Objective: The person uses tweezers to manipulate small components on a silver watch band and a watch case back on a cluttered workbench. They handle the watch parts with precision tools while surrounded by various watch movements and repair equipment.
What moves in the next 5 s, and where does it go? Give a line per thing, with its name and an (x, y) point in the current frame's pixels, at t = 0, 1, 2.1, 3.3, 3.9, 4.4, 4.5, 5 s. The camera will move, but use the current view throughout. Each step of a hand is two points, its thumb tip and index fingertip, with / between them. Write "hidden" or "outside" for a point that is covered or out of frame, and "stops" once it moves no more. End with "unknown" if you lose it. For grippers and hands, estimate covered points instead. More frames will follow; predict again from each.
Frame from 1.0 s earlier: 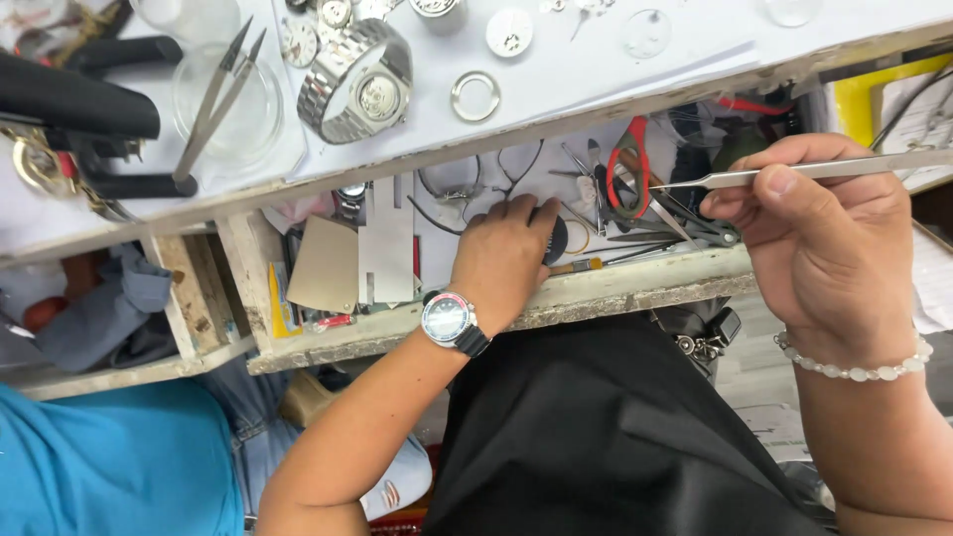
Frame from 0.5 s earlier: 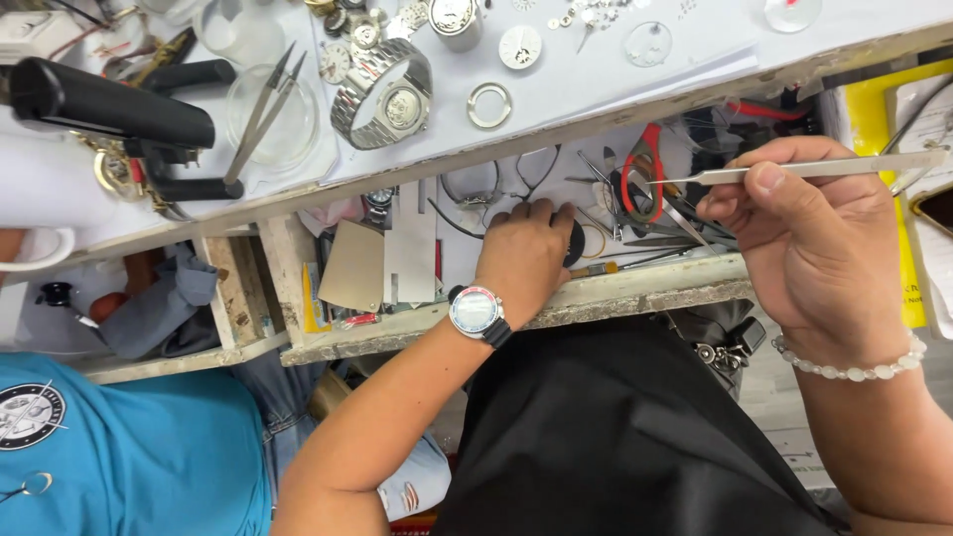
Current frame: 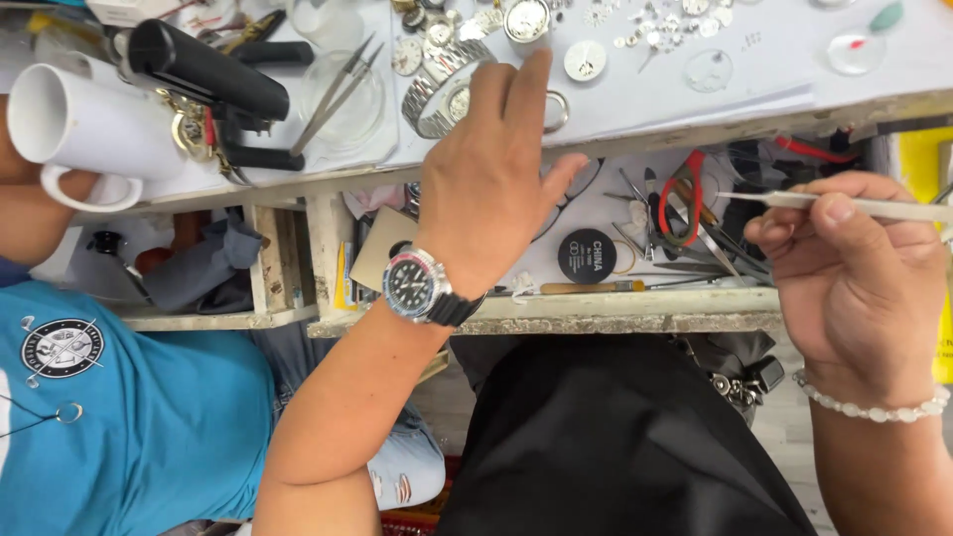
flat steel tweezers: (856, 207) (823, 237) (651, 232) (639, 224) (634, 237) (647, 233) (652, 231) (635, 236)
silver metal watch ring: (549, 112) (608, 225) (588, 218) (591, 221) (582, 212) (588, 221) (591, 225) (592, 264)
left hand: (586, 158)/(544, 72) (614, 262)/(603, 198) (548, 241)/(552, 236) (533, 238)/(538, 184) (532, 223)/(531, 174) (536, 226)/(546, 196) (537, 228)/(550, 198) (550, 256)/(569, 221)
right hand: (822, 202)/(817, 198) (793, 232)/(792, 224) (579, 251)/(588, 256) (582, 235)/(587, 247) (580, 240)/(586, 248) (591, 234)/(598, 246) (595, 233)/(601, 245) (597, 246)/(602, 255)

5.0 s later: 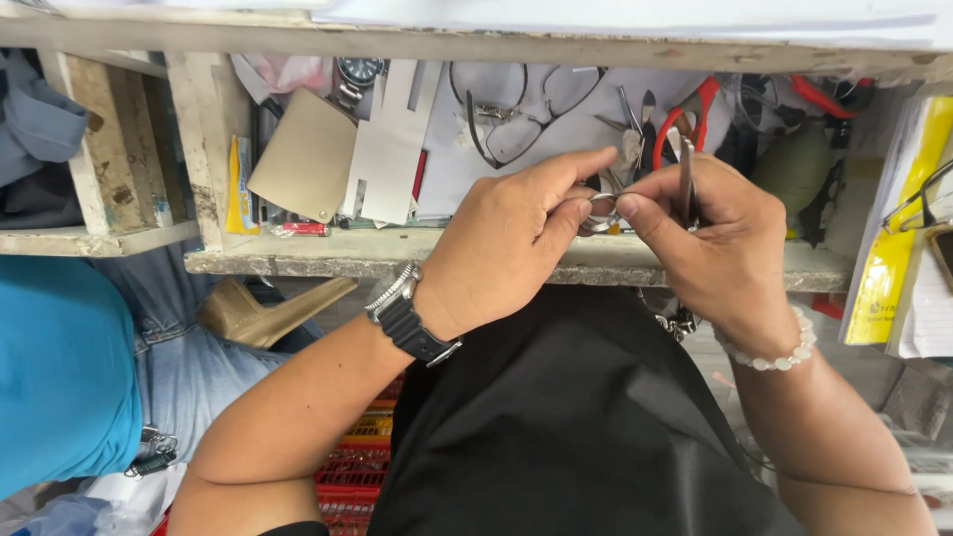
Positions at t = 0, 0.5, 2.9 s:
silver metal watch ring: (602, 210) (606, 209) (504, 176)
left hand: (581, 202)/(610, 156) (592, 205)/(617, 143) (486, 200)/(498, 148)
right hand: (630, 192)/(637, 205) (623, 203)/(628, 212) (823, 166)/(894, 131)

